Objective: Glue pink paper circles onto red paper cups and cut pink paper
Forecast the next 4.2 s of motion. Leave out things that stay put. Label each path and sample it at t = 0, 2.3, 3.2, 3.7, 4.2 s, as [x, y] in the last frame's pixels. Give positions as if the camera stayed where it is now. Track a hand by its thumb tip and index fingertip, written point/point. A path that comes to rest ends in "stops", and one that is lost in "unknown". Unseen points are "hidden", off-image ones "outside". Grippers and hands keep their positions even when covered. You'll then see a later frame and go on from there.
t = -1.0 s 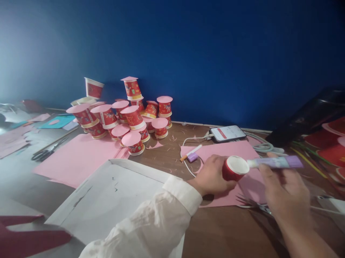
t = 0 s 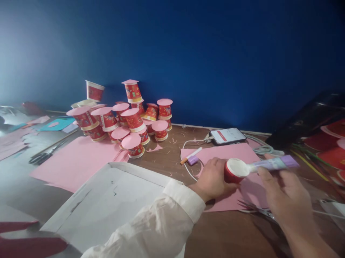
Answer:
purple glue stick: [274, 164] [270, 167] [277, 170] [279, 176] [283, 174]

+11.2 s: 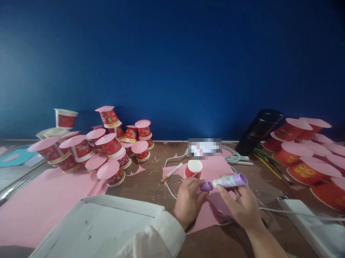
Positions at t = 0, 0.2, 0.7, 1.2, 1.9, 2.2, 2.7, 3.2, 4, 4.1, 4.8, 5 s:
purple glue stick: [231, 181] [225, 182] [224, 183] [222, 182] [222, 187] [221, 186] [246, 171] [244, 177] [243, 180] stops
purple glue stick cap: [206, 186] [205, 186] [206, 186] [204, 187] [205, 191] [205, 190] [233, 178] [245, 187] stops
white marker pen: [173, 171] [173, 171] [173, 171] [173, 171] [173, 171] [173, 171] [173, 171] [175, 169] [222, 185] [224, 182] [245, 175] [239, 176]
orange marker cap: [164, 180] [164, 180] [164, 180] [164, 180] [164, 180] [164, 180] [164, 180] [178, 185] [204, 195] [205, 192] [203, 190] hidden
left hand: [205, 191]/[206, 183] [206, 191]/[206, 182] [205, 191]/[206, 181] [202, 192]/[206, 183] [202, 196]/[207, 188] [202, 195]/[205, 186] [196, 185]/[194, 178] [167, 176]/[167, 176] [211, 201]/[207, 191] [213, 202]/[203, 187] [199, 188]/[194, 190] [181, 174]/[179, 179]
right hand: [217, 184]/[218, 181] [215, 185]/[215, 181] [212, 188]/[212, 181] [210, 188]/[209, 185] [210, 193]/[210, 190] [209, 193]/[209, 188] [235, 171]/[239, 179] [243, 171]/[255, 171] [211, 186]/[205, 188] [214, 182]/[208, 186] [232, 168]/[234, 182] [233, 166]/[232, 178]

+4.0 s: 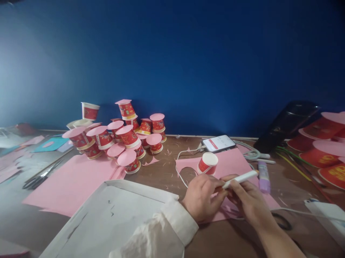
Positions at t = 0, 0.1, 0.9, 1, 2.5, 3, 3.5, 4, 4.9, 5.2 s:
red paper cup with white base: [207, 163] [207, 163] [207, 163] [207, 163] [187, 157] [185, 156] [205, 158] [210, 163] [211, 166] [212, 166]
white marker pen: [241, 178] [243, 177] [269, 170] [261, 171] [233, 192] [240, 185] [230, 190] [241, 181] [236, 184] [236, 183]
orange marker cap: [219, 188] [220, 186] [217, 185] hidden [239, 200] [244, 191] [236, 198] [244, 190] [239, 190] [239, 191]
pink paper sheet with circular cutouts: [225, 171] [225, 171] [225, 171] [225, 171] [221, 199] [224, 191] [232, 196] [231, 193] [226, 196] [226, 196]
left hand: [228, 193]/[224, 183] [230, 195]/[220, 180] [214, 181]/[208, 183] [195, 166]/[193, 171] [192, 163]/[181, 151] [188, 161]/[178, 148] [214, 166]/[205, 150] [215, 174]/[209, 156] [204, 159]/[206, 152] [208, 163]/[211, 159]
right hand: [229, 178]/[221, 181] [232, 176]/[224, 180] [253, 162]/[254, 177] [254, 160]/[252, 173] [224, 189]/[217, 181] [230, 178]/[229, 177] [221, 181]/[216, 178] [233, 175]/[228, 169] [228, 176]/[225, 172] [227, 176]/[225, 172]

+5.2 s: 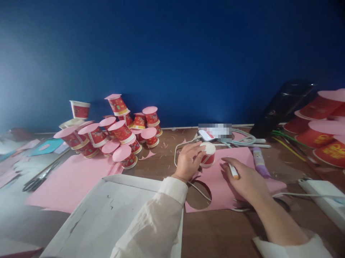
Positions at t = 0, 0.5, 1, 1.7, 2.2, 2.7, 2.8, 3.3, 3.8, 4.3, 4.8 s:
white marker pen: [232, 170] [233, 170] [233, 171] [234, 169] [234, 169] [218, 173] [217, 173] [221, 173] [231, 172] [238, 168] [239, 166]
orange marker cap: [236, 177] [236, 177] [236, 178] [238, 176] [252, 170] [227, 177] [226, 177] [230, 177] [243, 174] [251, 168] [251, 166]
left hand: [204, 152]/[207, 148] [206, 150]/[209, 148] [208, 152]/[198, 134] [215, 161]/[199, 136] [217, 162]/[199, 137] [216, 161]/[204, 139] stops
right hand: [224, 163]/[222, 160] [223, 163]/[222, 160] [223, 164]/[222, 160] [225, 163]/[223, 159] [227, 162]/[224, 166] [210, 171]/[204, 168] [210, 171]/[205, 168] [212, 171]/[210, 168] [221, 169]/[221, 170] [225, 164]/[228, 168] [228, 163]/[230, 168]

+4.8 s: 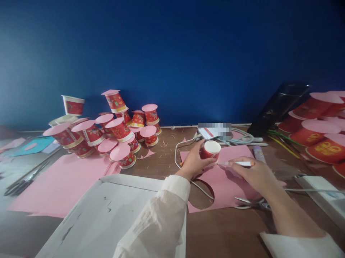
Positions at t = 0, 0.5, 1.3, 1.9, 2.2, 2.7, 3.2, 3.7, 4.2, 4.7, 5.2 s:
white marker pen: [240, 163] [240, 164] [241, 165] [241, 162] [239, 158] [238, 154] [236, 150] [230, 146] [226, 141] hidden hidden
orange marker cap: [252, 163] [252, 164] [251, 165] [251, 162] [250, 157] [248, 151] [246, 148] [237, 143] hidden hidden hidden
left hand: [219, 161]/[206, 139] [219, 161]/[203, 137] [209, 149]/[214, 139] [210, 148]/[216, 139] [211, 148]/[216, 139] [210, 149]/[216, 139] [209, 150]/[214, 137] [203, 157]/[215, 137] [199, 156]/[215, 138] [199, 157]/[217, 139] [199, 157]/[215, 142]
right hand: [230, 161]/[231, 166] [231, 161]/[230, 164] [231, 162]/[231, 165] [230, 161]/[230, 164] [228, 157]/[234, 166] [228, 152]/[231, 162] [227, 148]/[229, 159] [224, 145]/[227, 155] [216, 143]/[219, 144] [206, 143]/[208, 141] [199, 145]/[200, 143]

